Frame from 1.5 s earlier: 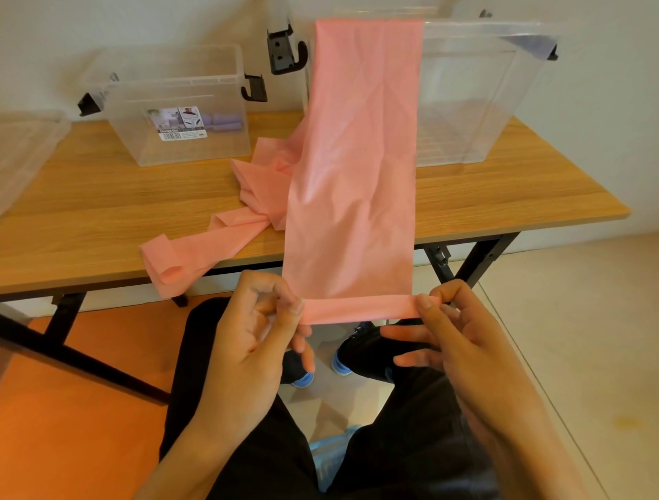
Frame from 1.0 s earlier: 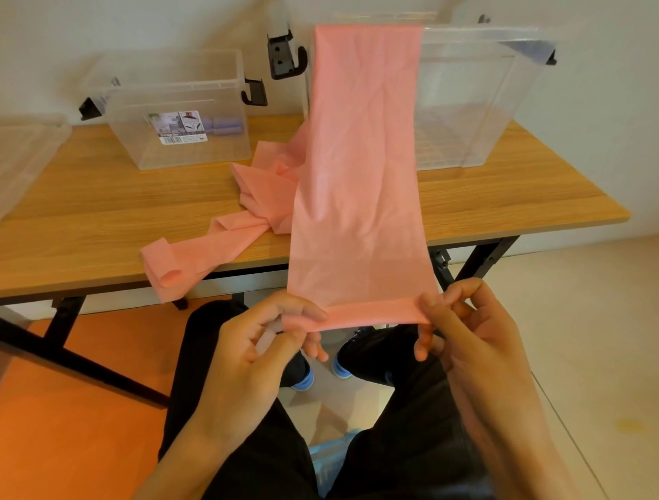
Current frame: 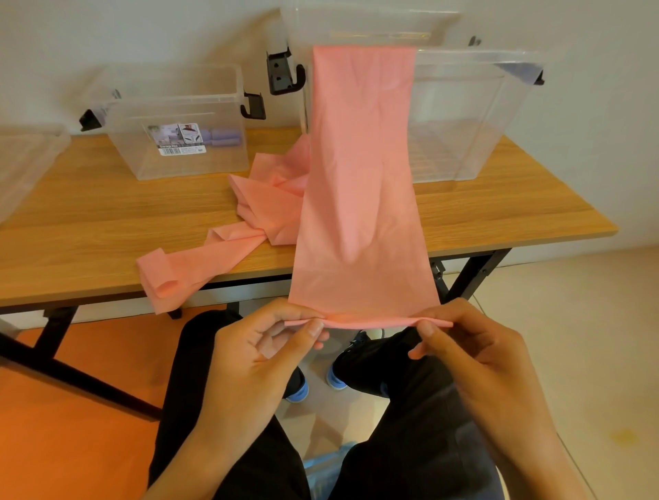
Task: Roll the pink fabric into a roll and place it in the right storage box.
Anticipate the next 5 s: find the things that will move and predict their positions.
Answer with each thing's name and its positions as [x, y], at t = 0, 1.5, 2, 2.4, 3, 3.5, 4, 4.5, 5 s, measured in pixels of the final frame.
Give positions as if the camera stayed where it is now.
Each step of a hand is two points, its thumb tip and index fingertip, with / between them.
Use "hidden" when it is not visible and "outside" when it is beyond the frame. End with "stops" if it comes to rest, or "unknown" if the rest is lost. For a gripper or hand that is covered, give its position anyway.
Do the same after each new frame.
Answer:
long pink fabric strip: [360, 198] [363, 191] [367, 189] [363, 182] [364, 179] [359, 174] [363, 170] stops
left hand: [317, 326]/[326, 320] [324, 309]/[334, 311] [326, 291]/[321, 291] [325, 296]/[330, 293] [331, 270]/[306, 273] [324, 277]/[327, 264] [323, 248]/[318, 259] [328, 264]/[329, 251] [327, 252]/[320, 254]
right hand: [423, 328]/[411, 321] [426, 305]/[414, 308] [426, 291]/[416, 281] [420, 296]/[410, 288] [417, 273]/[420, 272] [405, 284]/[401, 264] [408, 265]/[407, 261] [409, 267]/[398, 257] [408, 256]/[406, 254]

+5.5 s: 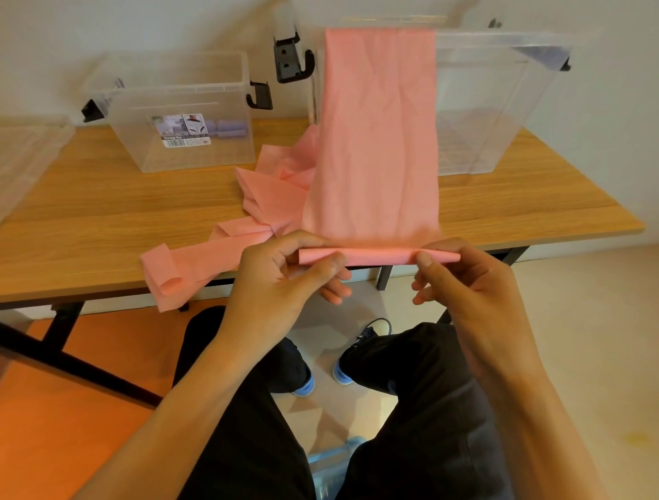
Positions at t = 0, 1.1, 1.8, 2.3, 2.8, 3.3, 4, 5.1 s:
long pink fabric strip: [377, 158] [379, 153] [378, 152] [376, 151] [378, 147] [380, 150] [380, 145] [387, 148]
left hand: [341, 260]/[344, 254] [332, 236]/[335, 248] [346, 244]/[345, 233] [345, 237]/[345, 236] [340, 230]/[346, 240] [352, 232]/[341, 240] [344, 226]/[344, 233] [353, 231]/[361, 224]
right hand: [422, 258]/[411, 256] [415, 240]/[414, 251] [412, 243]/[406, 239] [409, 231]/[414, 232] [413, 231]/[406, 232] [414, 238]/[423, 238] [422, 224]/[412, 238] [426, 233]/[421, 224]

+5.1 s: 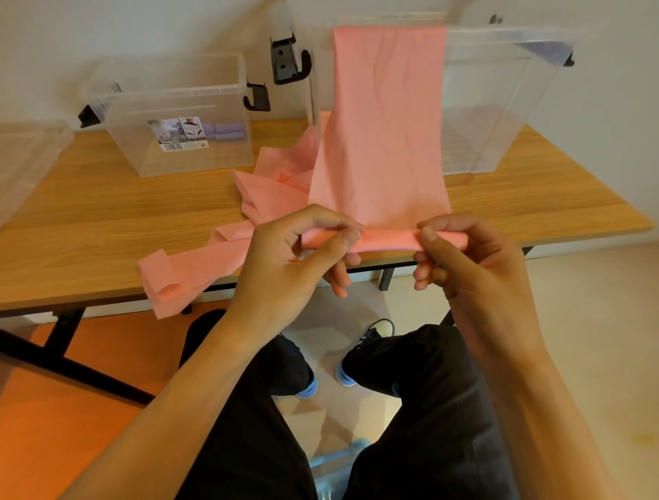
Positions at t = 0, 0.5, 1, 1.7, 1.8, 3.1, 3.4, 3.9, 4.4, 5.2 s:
long pink fabric strip: [385, 149] [385, 145] [388, 146] [396, 144] [397, 143] [398, 146] [400, 145] [402, 140] [402, 140] [397, 142]
left hand: [352, 236]/[359, 228] [345, 223]/[350, 236] [351, 225]/[349, 220] [357, 227]/[358, 231] [360, 227]/[360, 225] [362, 225]/[359, 216] [371, 232]/[370, 210] [380, 230]/[379, 213] [374, 229]/[373, 209] [372, 221]/[368, 209]
right hand: [426, 236]/[421, 227] [419, 235]/[414, 217] [433, 218]/[438, 228] [439, 228]/[428, 229] [442, 224]/[434, 230] [447, 212]/[439, 229] [443, 214]/[440, 221] [448, 218]/[440, 224] [445, 214]/[438, 211] [432, 223]/[431, 211]

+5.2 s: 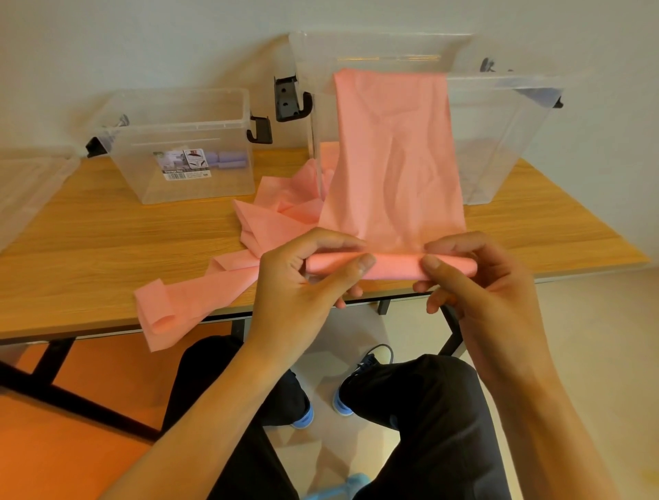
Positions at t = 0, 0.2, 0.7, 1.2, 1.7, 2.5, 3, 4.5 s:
left hand: [369, 260]/[365, 247] [372, 268]/[364, 248] [369, 272]/[374, 245] [372, 276]/[372, 253] [368, 274]/[370, 253] [369, 278]/[365, 251] [367, 272]/[366, 263] [369, 271]/[367, 260]
right hand: [428, 263]/[428, 251] [439, 253]/[433, 256] [440, 258]/[429, 255] [433, 261]/[427, 258] [433, 260]/[423, 255] [433, 264]/[420, 261] [429, 267]/[422, 251] [424, 278]/[428, 279]

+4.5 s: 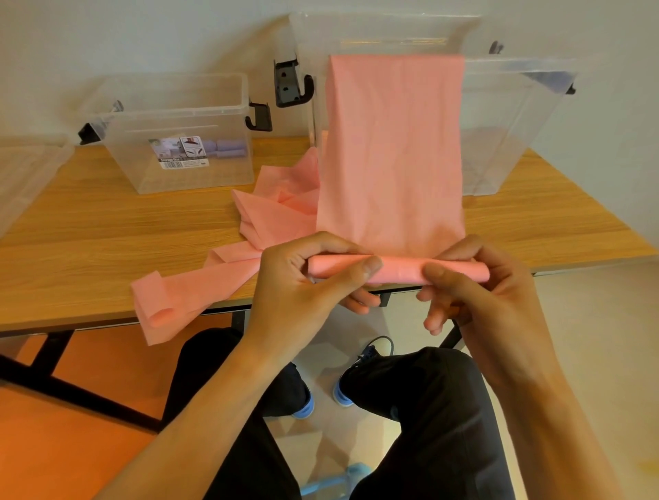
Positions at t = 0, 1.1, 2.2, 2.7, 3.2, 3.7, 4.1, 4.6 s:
long pink fabric strip: [394, 177] [390, 173] [386, 172] [387, 172] [386, 166] stops
left hand: [374, 264]/[371, 252] [376, 268]/[372, 256] [373, 268]/[368, 257] [372, 259]/[365, 243] [368, 255]/[361, 235] [365, 250]/[364, 237] [367, 254]/[366, 239] [373, 250]/[372, 234]
right hand: [431, 271]/[435, 272] [438, 261]/[433, 264] [428, 260]/[427, 232] [425, 260]/[420, 251] [434, 240]/[425, 247] [429, 245]/[421, 229] [438, 245]/[428, 230] [434, 250]/[432, 232]

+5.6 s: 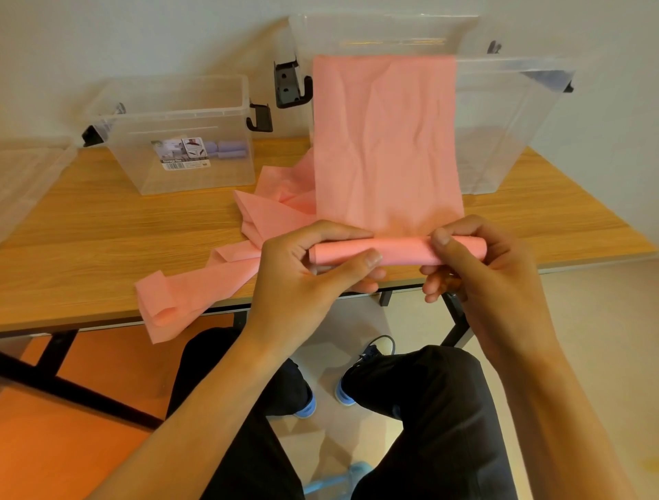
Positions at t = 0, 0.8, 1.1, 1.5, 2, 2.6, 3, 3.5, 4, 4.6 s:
right hand: [438, 236]/[431, 239] [442, 237]/[437, 246] [440, 243]/[435, 245] [442, 241]/[433, 245] [439, 238]/[435, 234] [446, 236]/[428, 237] [444, 233]/[430, 241] [441, 240]/[429, 234] [439, 250]/[432, 227] [440, 247]/[435, 221]

